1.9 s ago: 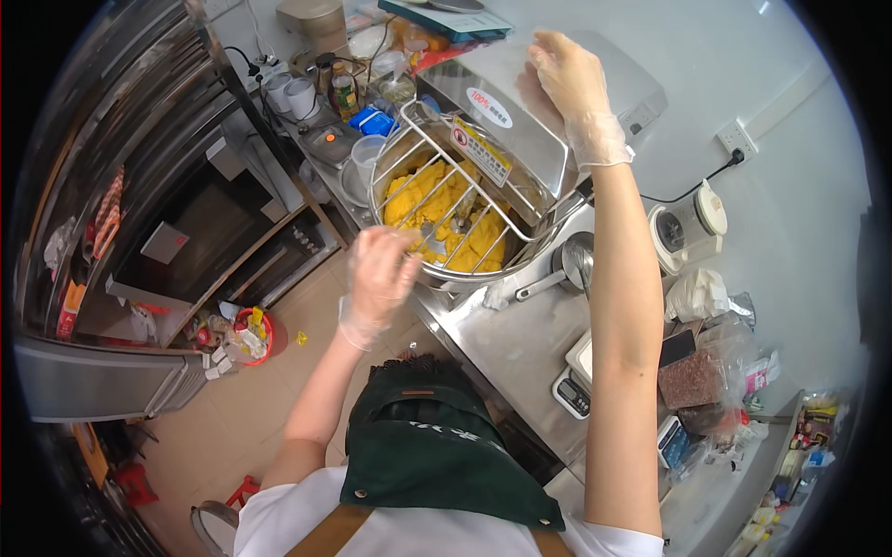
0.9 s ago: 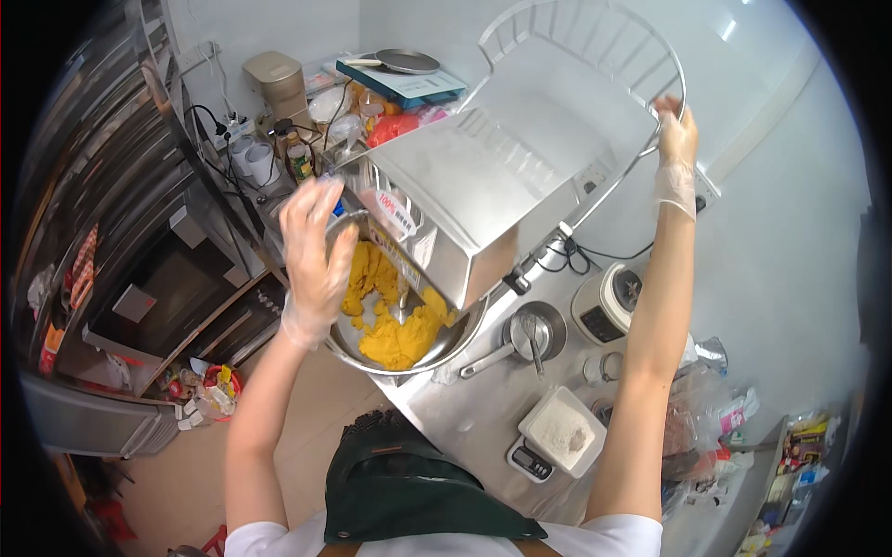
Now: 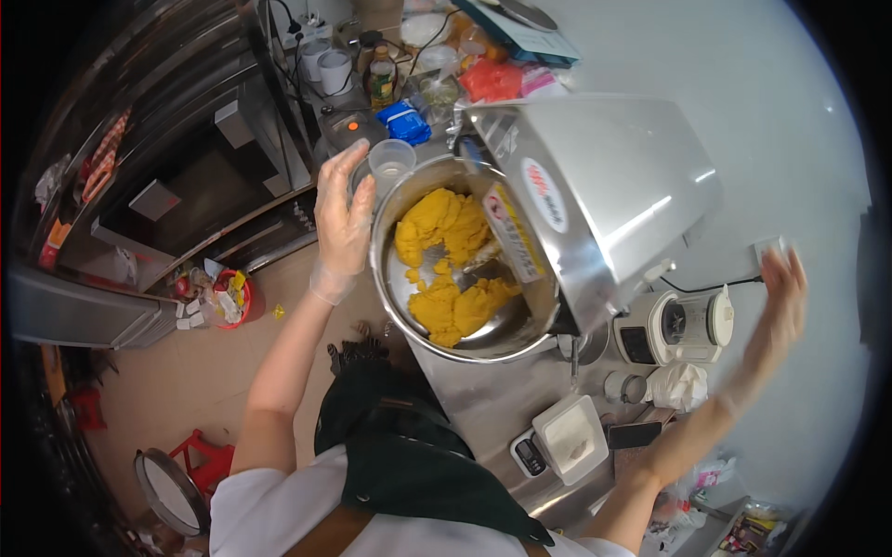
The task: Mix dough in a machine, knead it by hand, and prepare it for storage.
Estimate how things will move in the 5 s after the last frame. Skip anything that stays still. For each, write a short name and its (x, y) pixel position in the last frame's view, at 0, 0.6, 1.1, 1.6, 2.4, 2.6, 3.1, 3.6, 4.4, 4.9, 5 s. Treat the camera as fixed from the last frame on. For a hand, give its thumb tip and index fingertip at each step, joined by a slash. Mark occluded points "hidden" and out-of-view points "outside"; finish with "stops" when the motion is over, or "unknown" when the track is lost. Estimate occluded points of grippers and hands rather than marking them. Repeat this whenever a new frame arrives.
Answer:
yellow dough: (446, 265) (470, 279) (474, 265) (450, 285) (438, 285) (428, 261) (423, 283) (420, 257) (420, 257) (432, 284) (434, 289)
left hand: (376, 180)/(366, 148) (345, 140)/(363, 126) (373, 141)/(390, 139) (522, 236)/(525, 233) (491, 258)/(489, 244) (411, 298)/(411, 284) (415, 316)/(455, 286) (501, 252)/(510, 251) (532, 260)/(530, 267) (548, 233)/(558, 228) (516, 236)/(526, 231)
right hand: (795, 275)/(788, 249) (439, 243)/(465, 204) (427, 275)/(445, 250) (519, 297)/(533, 292) (488, 310)/(506, 314) (426, 324)/(451, 325) (479, 315)/(490, 308) (541, 292)/(545, 286) (511, 289)/(529, 279) (457, 331)/(471, 310) (470, 340)/(495, 324)

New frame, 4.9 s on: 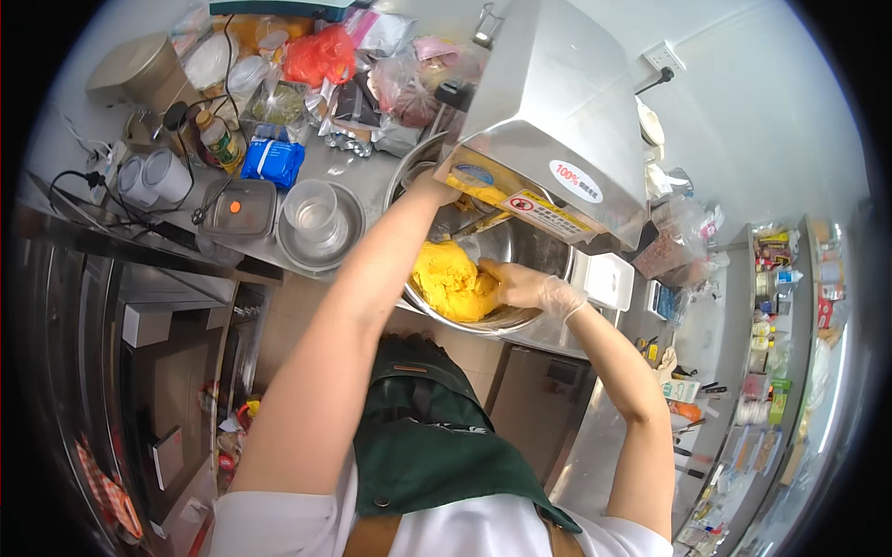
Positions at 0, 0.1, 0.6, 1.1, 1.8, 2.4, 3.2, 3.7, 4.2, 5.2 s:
wire mixer bowl guard: hidden hidden hidden hidden hidden (640, 162) (430, 274) (457, 269) (465, 262) (481, 262)
left hand: (488, 161)/(488, 149) (465, 182)/(465, 170) (439, 241)/(444, 215) (431, 288)/(411, 252) (455, 232)/(449, 198) (499, 406)/(428, 145) (364, 291)/(354, 308) (388, 280)/(375, 300) (401, 282)/(373, 283) (411, 276)/(410, 269)
right hand: (490, 292)/(477, 265) (502, 288)/(499, 258) (605, 209)/(595, 207) (600, 87)/(589, 88) (571, 63)/(563, 75) (656, 214)/(679, 204) (528, 165)/(531, 154) unknown

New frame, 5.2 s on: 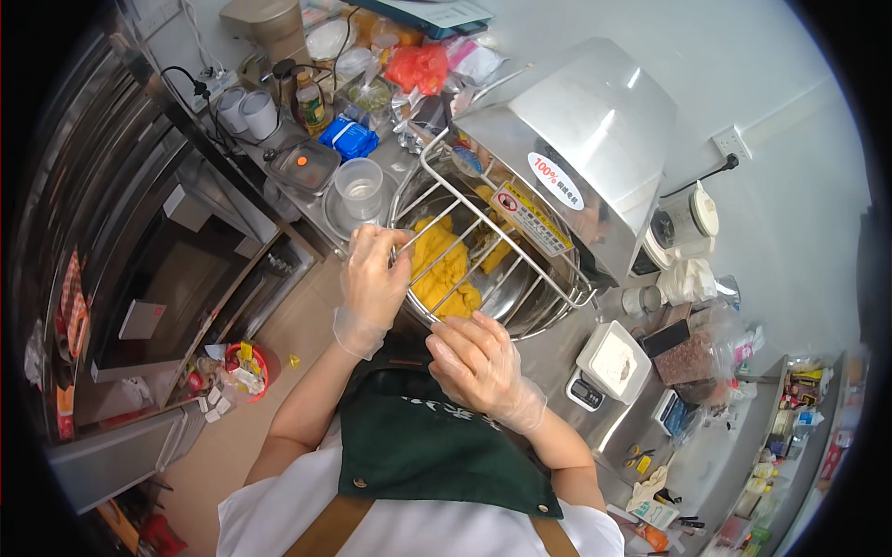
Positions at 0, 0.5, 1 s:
wire mixer bowl guard: (470, 258) (643, 132) (699, 43)
left hand: (407, 250)/(407, 242) (538, 111)/(498, 16) (429, 226)/(430, 190)
right hand: (438, 362)/(434, 341) (721, 263)/(774, 237) (753, 83)/(750, 75)

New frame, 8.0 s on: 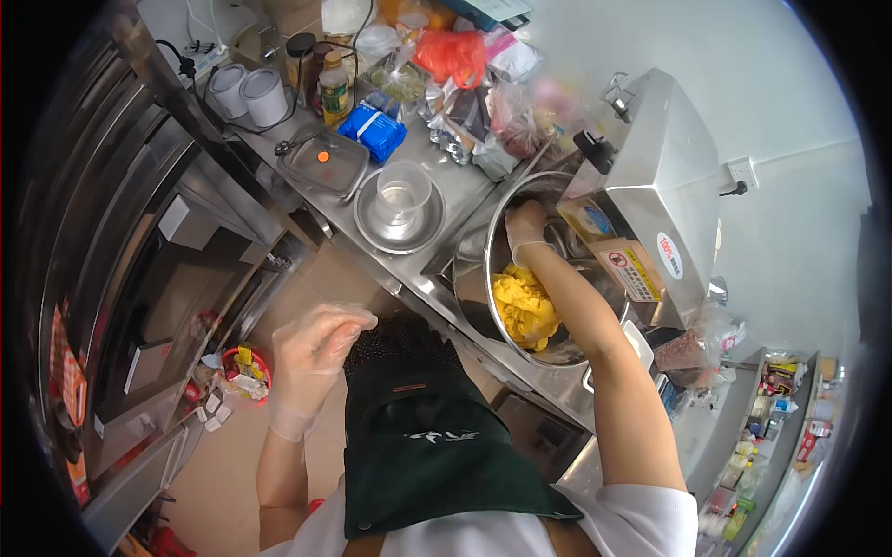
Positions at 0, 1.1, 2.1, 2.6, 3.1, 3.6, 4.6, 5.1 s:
yellow dough: (525, 305) (526, 307) (463, 329) (476, 300) (585, 340) (545, 546) stops
left hand: (371, 326)/(374, 322) (520, 317)/(545, 238) (495, 334)/(488, 305) (510, 308)/(562, 275) (621, 460)/(686, 456) (588, 517)/(633, 514) (344, 292)/(354, 286) (319, 282)/(328, 279)
right hand: (512, 209)/(527, 210) (561, 330)/(576, 292) (537, 371)/(542, 327) (557, 345)/(588, 314) (634, 496)/(669, 493) outside (525, 289)/(523, 276) (519, 278)/(523, 265)

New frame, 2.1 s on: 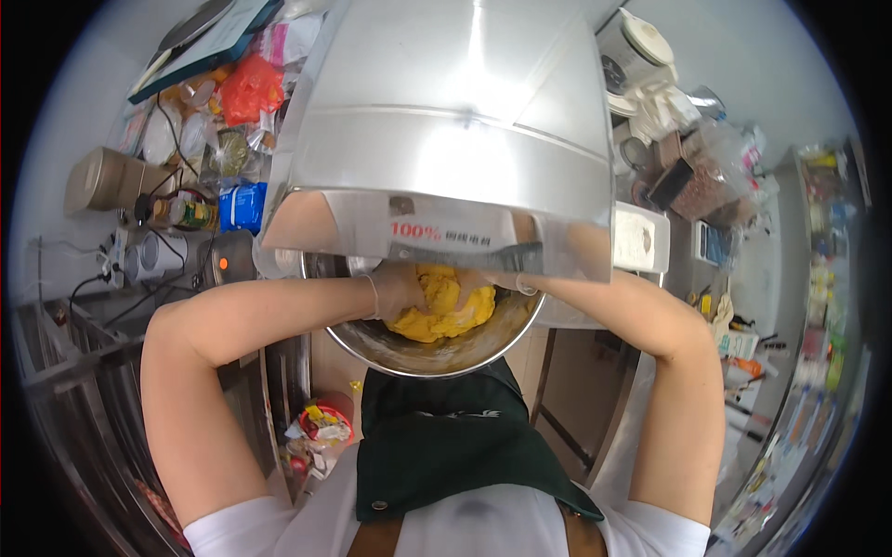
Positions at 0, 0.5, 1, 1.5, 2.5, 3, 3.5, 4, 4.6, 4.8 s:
yellow dough: (443, 305) (415, 290) (514, 298) (656, 445) stops
left hand: (438, 323)/(430, 287) (394, 326)/(410, 273) (591, 447)/(658, 459) (647, 447)/(693, 433) (272, 391)/(274, 382) (262, 386)/(267, 379) (272, 383)/(278, 376) (311, 352)/(320, 344) (273, 384)/(279, 375) (280, 372)/(287, 364)
right hand: (512, 326)/(498, 274) (460, 339)/(463, 299) (627, 480)/(670, 476) (675, 464)/(691, 469) (434, 268)/(424, 256) (441, 243)/(438, 228) (457, 294)/(457, 285) (442, 265)/(453, 255) (462, 265)/(463, 262) (458, 265)/(457, 267)

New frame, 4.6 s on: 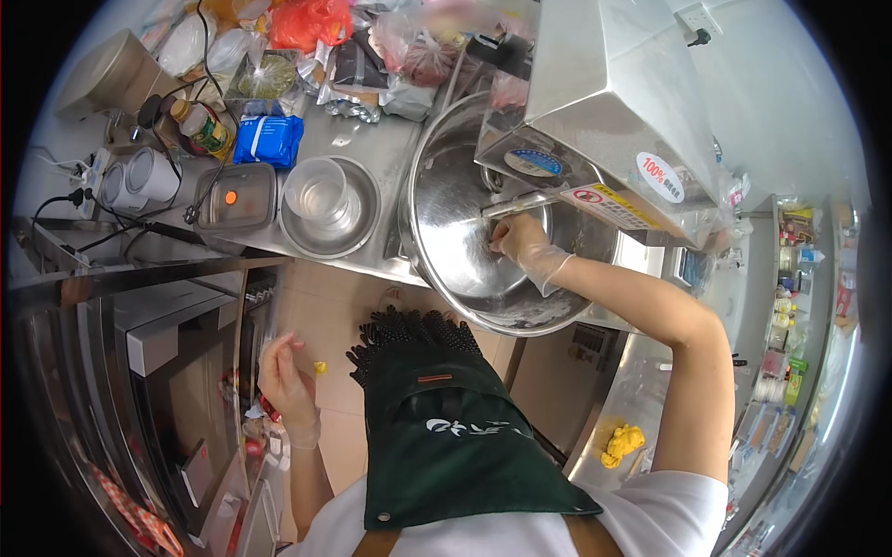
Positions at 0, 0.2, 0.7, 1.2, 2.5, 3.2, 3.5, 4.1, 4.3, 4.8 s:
yellow dough: (622, 444) (622, 444) (622, 444) (622, 444) (615, 470) (604, 462) (599, 462) (611, 470) (606, 466) (583, 466)
left hand: (286, 347)/(295, 336) (301, 332)/(310, 323) (419, 343)/(426, 340) (581, 410)/(581, 410) (616, 451)/(615, 449) (604, 465)/(610, 460) (616, 458)/(612, 453) (596, 470)/(601, 467) (602, 462)/(603, 456) (603, 464)/(601, 452)
right hand: (497, 242)/(497, 240) (495, 241)/(492, 243) (619, 369)/(622, 369) (604, 469)/(605, 468) (626, 466)/(628, 472) (602, 466)/(600, 464) (613, 468)/(610, 466) (606, 471)/(606, 469) (611, 464)/(609, 463) (596, 479)/(585, 473)

